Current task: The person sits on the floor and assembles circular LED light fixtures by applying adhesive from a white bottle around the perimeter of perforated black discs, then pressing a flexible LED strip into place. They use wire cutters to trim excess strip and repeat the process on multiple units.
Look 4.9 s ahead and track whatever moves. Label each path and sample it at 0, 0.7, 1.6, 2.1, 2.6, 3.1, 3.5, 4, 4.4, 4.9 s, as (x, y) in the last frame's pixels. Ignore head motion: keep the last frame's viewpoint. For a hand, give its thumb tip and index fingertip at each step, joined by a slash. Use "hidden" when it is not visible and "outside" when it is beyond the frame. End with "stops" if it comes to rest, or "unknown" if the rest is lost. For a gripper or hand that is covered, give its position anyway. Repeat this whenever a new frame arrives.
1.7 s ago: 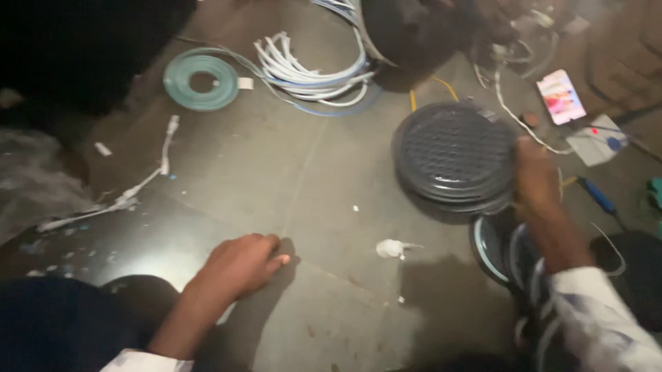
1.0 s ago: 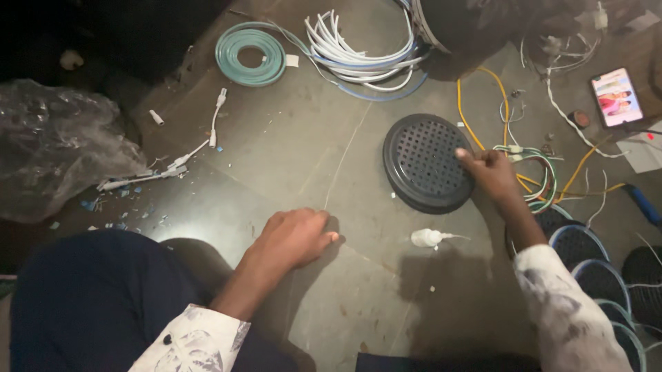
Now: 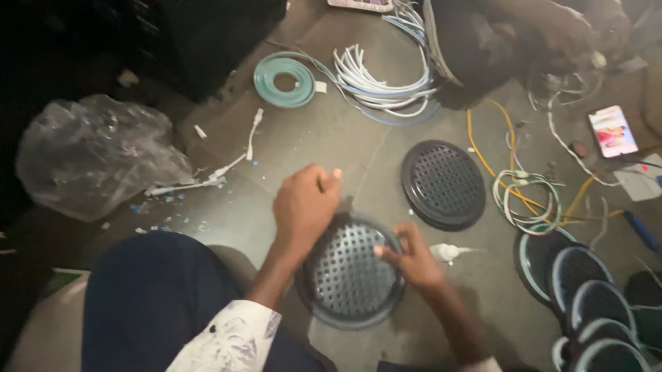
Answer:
black perforated disc: (351, 272) (349, 273) (379, 286) (379, 286) (379, 286) (379, 286) (379, 286) (355, 278) (346, 273) (337, 274)
blue and white LED strip with lead wire: hidden hidden (377, 242) (415, 280) (367, 280) (315, 206) (290, 229) (230, 233) (211, 221) (209, 235)
left hand: (335, 175)/(322, 188) (365, 97)/(368, 91) (333, 214)/(342, 182) (351, 289)/(326, 277) (321, 296)/(310, 296) (320, 229)/(325, 189) (292, 232)/(289, 232) (268, 215)/(262, 207) (317, 222)/(311, 215) (330, 226)/(323, 221)
right hand: (376, 250)/(389, 232) (367, 279)/(382, 245) (380, 269)/(376, 256) (467, 256)/(437, 253) (456, 247)/(442, 229) (397, 260)/(396, 253) (380, 263)/(382, 250) (368, 291)/(380, 285) (360, 293)/(393, 277) (353, 295)/(392, 288)

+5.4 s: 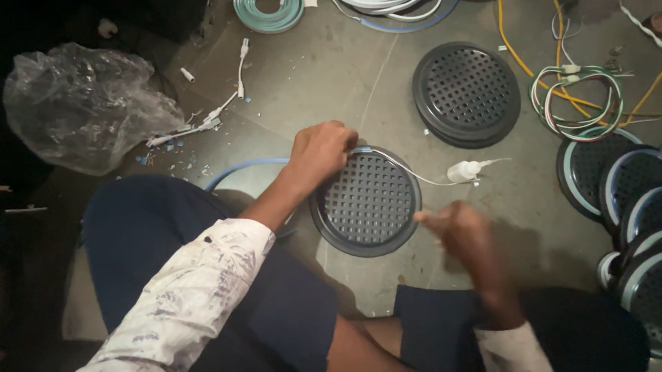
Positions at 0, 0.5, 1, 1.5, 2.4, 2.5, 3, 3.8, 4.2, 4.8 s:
white glue bottle: (464, 170) (456, 170) (460, 160) (442, 168) (426, 166) (426, 165) (416, 162) (448, 164) (507, 162) (502, 165)
left hand: (344, 149)/(349, 146) (343, 152)/(352, 148) (344, 154)/(357, 147) (345, 154)/(358, 146) (350, 155)/(358, 144) (349, 156)/(358, 144) (347, 156)/(358, 144) (348, 157)/(359, 144) (352, 161)/(361, 146) (346, 155)/(359, 145)
right hand: (416, 222)/(444, 217) (450, 173)/(455, 165) (456, 165)/(469, 137) (440, 177)/(452, 158) (435, 174)/(437, 155) (434, 173)/(437, 156) (425, 173)/(426, 153) (449, 170)/(456, 154) (500, 162)/(526, 156) (483, 182)/(507, 185)

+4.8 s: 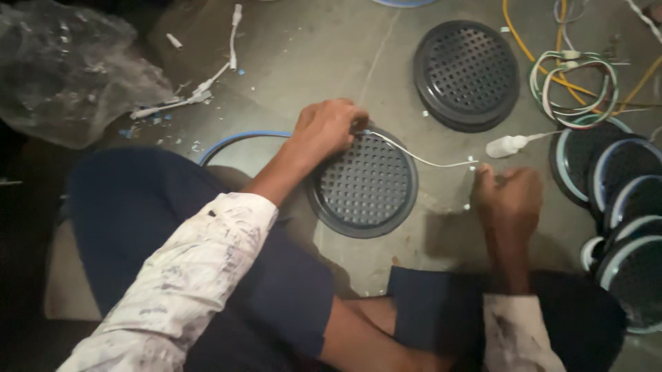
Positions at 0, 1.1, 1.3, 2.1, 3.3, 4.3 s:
blue and white LED strip with lead wire: (208, 155) (342, 231) (342, 230) (342, 233) (338, 228) (339, 227)
left hand: (347, 136)/(361, 126) (348, 137)/(360, 129) (346, 137)/(361, 128) (343, 135)/(357, 129) (340, 139)/(361, 130) (321, 147)/(321, 135)
right hand: (484, 167)/(507, 170) (476, 157)/(485, 137) (434, 186)/(445, 182) (421, 189)/(430, 178) (408, 186)/(416, 179) (409, 186)/(424, 194)

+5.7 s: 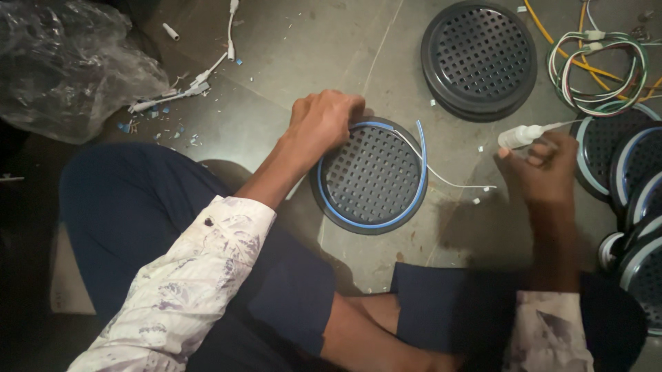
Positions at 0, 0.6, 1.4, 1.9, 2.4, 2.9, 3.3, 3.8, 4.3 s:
blue and white LED strip with lead wire: (344, 219) (346, 222) (346, 223) (346, 224) (346, 223) (346, 222) (346, 220) (351, 220) (341, 206)
white glue bottle: (519, 136) (525, 125) (433, 146) (431, 143) (459, 145) (467, 142) (466, 144) (445, 147) (484, 145)
left hand: (355, 118)/(356, 116) (343, 129)/(364, 118) (343, 132)/(360, 121) (342, 133)/(361, 121) (343, 132)/(361, 121) (344, 131)/(360, 122) (348, 146)/(366, 117) (364, 154)/(372, 124) (360, 128)/(383, 116)
right hand: (505, 156)/(541, 138) (522, 130)/(530, 119) (439, 155)/(442, 136) (438, 154)/(440, 135) (462, 157)/(470, 140) (463, 155)/(472, 136) (456, 149)/(473, 137) (438, 153)/(454, 143) (475, 157)/(488, 146)

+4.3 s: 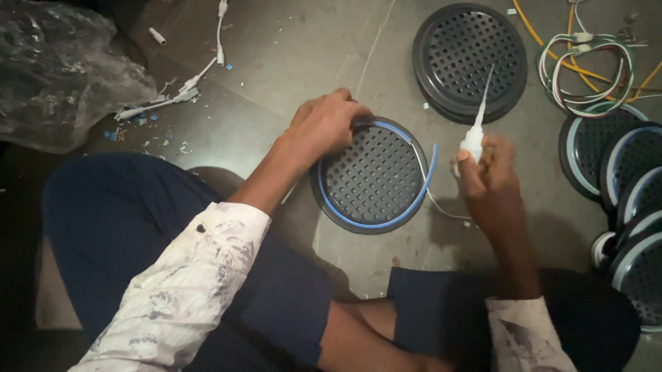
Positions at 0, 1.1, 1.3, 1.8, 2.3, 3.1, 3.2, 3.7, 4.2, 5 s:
blue and white LED strip with lead wire: (332, 208) (332, 209) (332, 209) (331, 209) (331, 206) (326, 187) (326, 182) (326, 174) stops
white glue bottle: (472, 146) (435, 140) (433, 139) (440, 142) (468, 139) (438, 146) (442, 149) (469, 143) (457, 139) (431, 132)
left hand: (349, 129)/(372, 117) (345, 132)/(366, 116) (343, 134)/(366, 116) (343, 136)/(365, 119) (345, 127)/(367, 116) (340, 140)/(327, 127) (345, 134)/(337, 121) (348, 123)/(367, 114) stops
right hand: (464, 156)/(477, 145) (434, 150)/(439, 131) (433, 150)/(437, 129) (440, 153)/(447, 134) (462, 146)/(470, 131) (432, 147)/(450, 141) (436, 153)/(452, 147) (462, 144)/(476, 134) (451, 148)/(460, 129) (433, 141)/(438, 122)

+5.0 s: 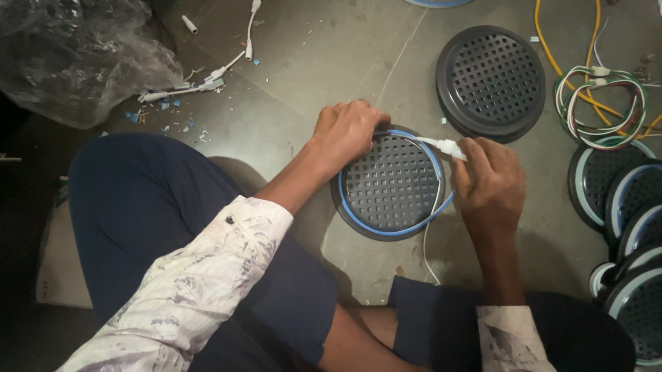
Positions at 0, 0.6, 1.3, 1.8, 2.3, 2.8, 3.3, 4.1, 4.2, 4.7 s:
blue and white LED strip with lead wire: (340, 182) (341, 181) (342, 179) (353, 152) (352, 153) (349, 154) (347, 153) (350, 155) stops
white glue bottle: (455, 151) (480, 155) (454, 169) (484, 174) (478, 171) (465, 159) (460, 155) (487, 165) (484, 165) (462, 171)
left hand: (366, 133)/(386, 123) (365, 135)/(385, 126) (344, 155)/(340, 144) (374, 143)/(398, 128) (372, 141)/(395, 128) (371, 141)/(392, 127) (366, 141)/(390, 128) (368, 149)/(392, 130) (367, 149)/(391, 130) (364, 148)/(361, 130)
right hand: (455, 160)/(464, 142) (475, 164)/(485, 149) (450, 171)/(455, 164) (477, 179)/(482, 170) (470, 178)/(482, 158) (463, 169)/(472, 148) (459, 167)/(467, 148) (476, 167)/(486, 156) (473, 166)/(487, 156) (455, 174)/(468, 165)

